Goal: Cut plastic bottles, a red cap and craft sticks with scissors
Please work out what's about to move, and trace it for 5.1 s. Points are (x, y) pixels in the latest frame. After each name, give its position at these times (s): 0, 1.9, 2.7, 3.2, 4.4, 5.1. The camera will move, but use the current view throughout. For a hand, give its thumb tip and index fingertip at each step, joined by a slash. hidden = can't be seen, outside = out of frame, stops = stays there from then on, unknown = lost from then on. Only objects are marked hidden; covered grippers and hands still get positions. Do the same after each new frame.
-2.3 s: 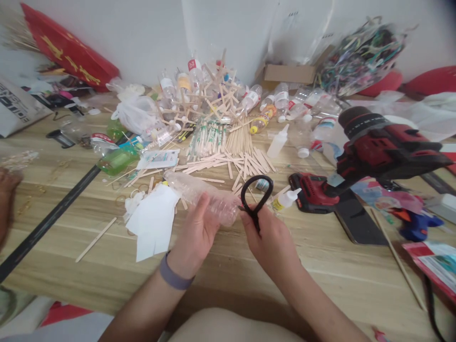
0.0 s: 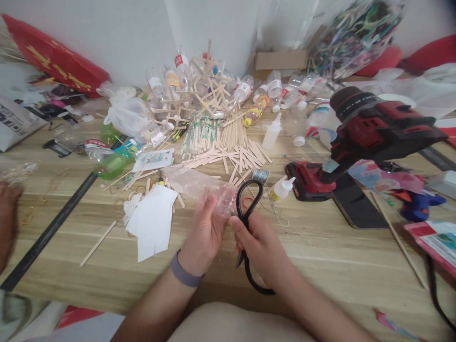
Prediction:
black-handled scissors: (246, 233) (253, 225) (251, 225) (251, 226) stops
right hand: (229, 214)/(231, 223) (242, 216)/(236, 212) (243, 216)/(244, 212) (244, 217)/(242, 210) (243, 221)/(243, 219) (242, 221)/(242, 217)

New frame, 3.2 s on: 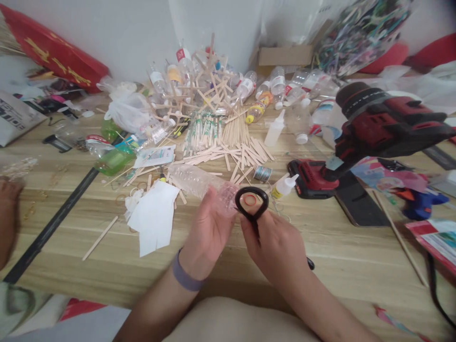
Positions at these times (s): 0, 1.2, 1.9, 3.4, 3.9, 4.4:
clear plastic bottle without label: (204, 185) (203, 188) (202, 188) (215, 185) (206, 188) (207, 189)
black-handled scissors: (254, 222) (254, 226) (252, 226) (264, 231) (263, 224) (262, 230)
left hand: (214, 183)/(228, 181) (223, 186)/(231, 187) (222, 185)/(231, 186) (220, 196)/(223, 181) (216, 186)/(224, 186) (216, 188)/(221, 184)
right hand: (247, 213)/(245, 206) (245, 218)/(245, 216) (245, 218)/(244, 213) (245, 211)/(258, 232) (251, 213)/(249, 215) unknown

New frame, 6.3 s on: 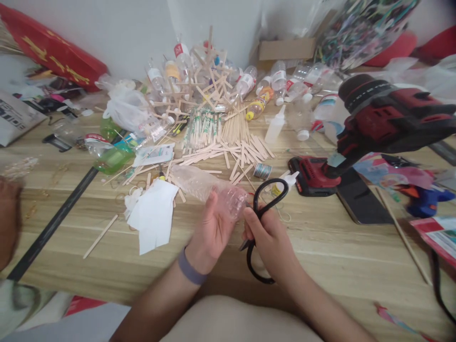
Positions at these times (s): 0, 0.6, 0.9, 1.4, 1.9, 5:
black-handled scissors: (259, 228) (263, 215) (261, 217) (263, 226) (266, 237) (265, 227)
left hand: (215, 188)/(224, 180) (219, 185)/(235, 184) (220, 190)/(236, 187) (221, 189)/(241, 186) unknown
right hand: (244, 204)/(251, 230) (254, 207)/(251, 203) (250, 209)/(249, 202) unknown

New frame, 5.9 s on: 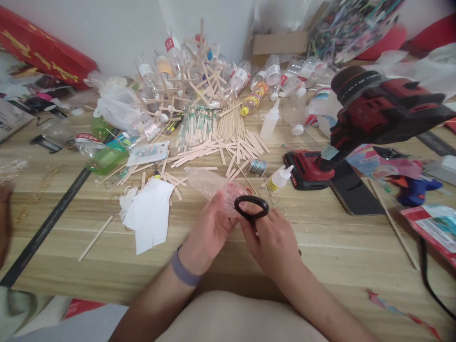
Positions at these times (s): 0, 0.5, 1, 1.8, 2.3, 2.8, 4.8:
clear plastic bottle without label: (217, 189) (212, 184) (197, 183) (214, 188) (219, 190) (221, 191) (189, 176)
black-handled scissors: (253, 219) (253, 220) (256, 253) (254, 220) (258, 220) (255, 222) (273, 216)
left hand: (222, 191)/(237, 189) (229, 189)/(233, 185) (222, 190)/(230, 184) (206, 182)/(233, 183) (209, 182)/(236, 185) (211, 184)/(239, 186) (203, 199)/(192, 184)
right hand: (242, 214)/(239, 208) (238, 214)/(234, 213) (240, 212)/(249, 233) (238, 217)/(235, 217) (239, 215)/(239, 215) (240, 218)/(239, 219) (254, 206)/(265, 221)

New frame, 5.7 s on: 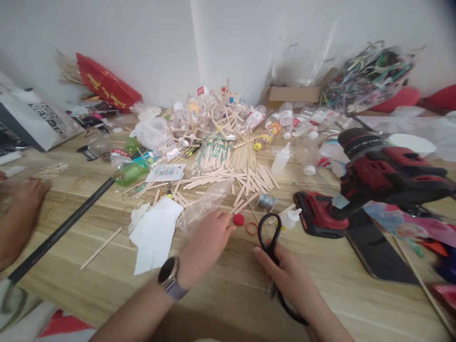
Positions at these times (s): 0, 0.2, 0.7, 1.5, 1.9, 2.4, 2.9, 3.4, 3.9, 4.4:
black-handled scissors: (273, 261) (274, 261) (280, 257) (264, 267) (262, 267) (257, 265) (251, 261) (250, 261) (253, 268) (253, 256)
red bottle cap: (239, 219) (241, 220) (245, 266) (242, 264) stops
left hand: (231, 225)/(234, 223) (243, 225)/(242, 217) (244, 272)/(254, 265) (215, 244)/(219, 241) (215, 245)/(220, 241) (213, 245)/(218, 241) (203, 241)/(206, 230) (202, 239)/(204, 229) unknown
right hand: (255, 245)/(258, 258) (255, 244)/(256, 255) (263, 243)/(264, 254) (257, 264)/(263, 259) (256, 265)/(262, 262) (270, 265)/(261, 267) (259, 259)/(258, 265) (259, 261)/(255, 265) (253, 261)/(253, 268) (257, 261)/(256, 268)

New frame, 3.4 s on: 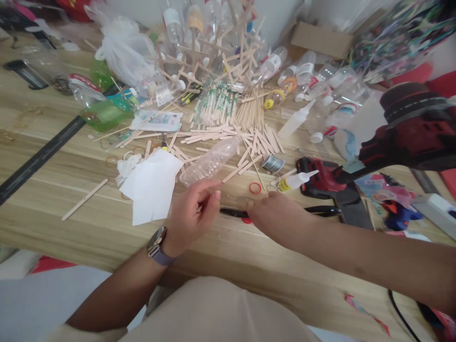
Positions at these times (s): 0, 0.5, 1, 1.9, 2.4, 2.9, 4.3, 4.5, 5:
black-handled scissors: (253, 214) (256, 220) (256, 210) (256, 220) (253, 209) (267, 212) (248, 210) (245, 211) (247, 207)
red bottle cap: (247, 219) (247, 219) (247, 219) (247, 219) (247, 219) (242, 211) (227, 208) stops
right hand: (263, 214)/(256, 217) (257, 214)/(254, 220) (261, 214)/(257, 219) (258, 216)/(252, 222) (259, 213)/(254, 222) (253, 209)/(249, 214) (236, 210)/(241, 222) (239, 208)/(239, 217) (236, 207)/(237, 218)

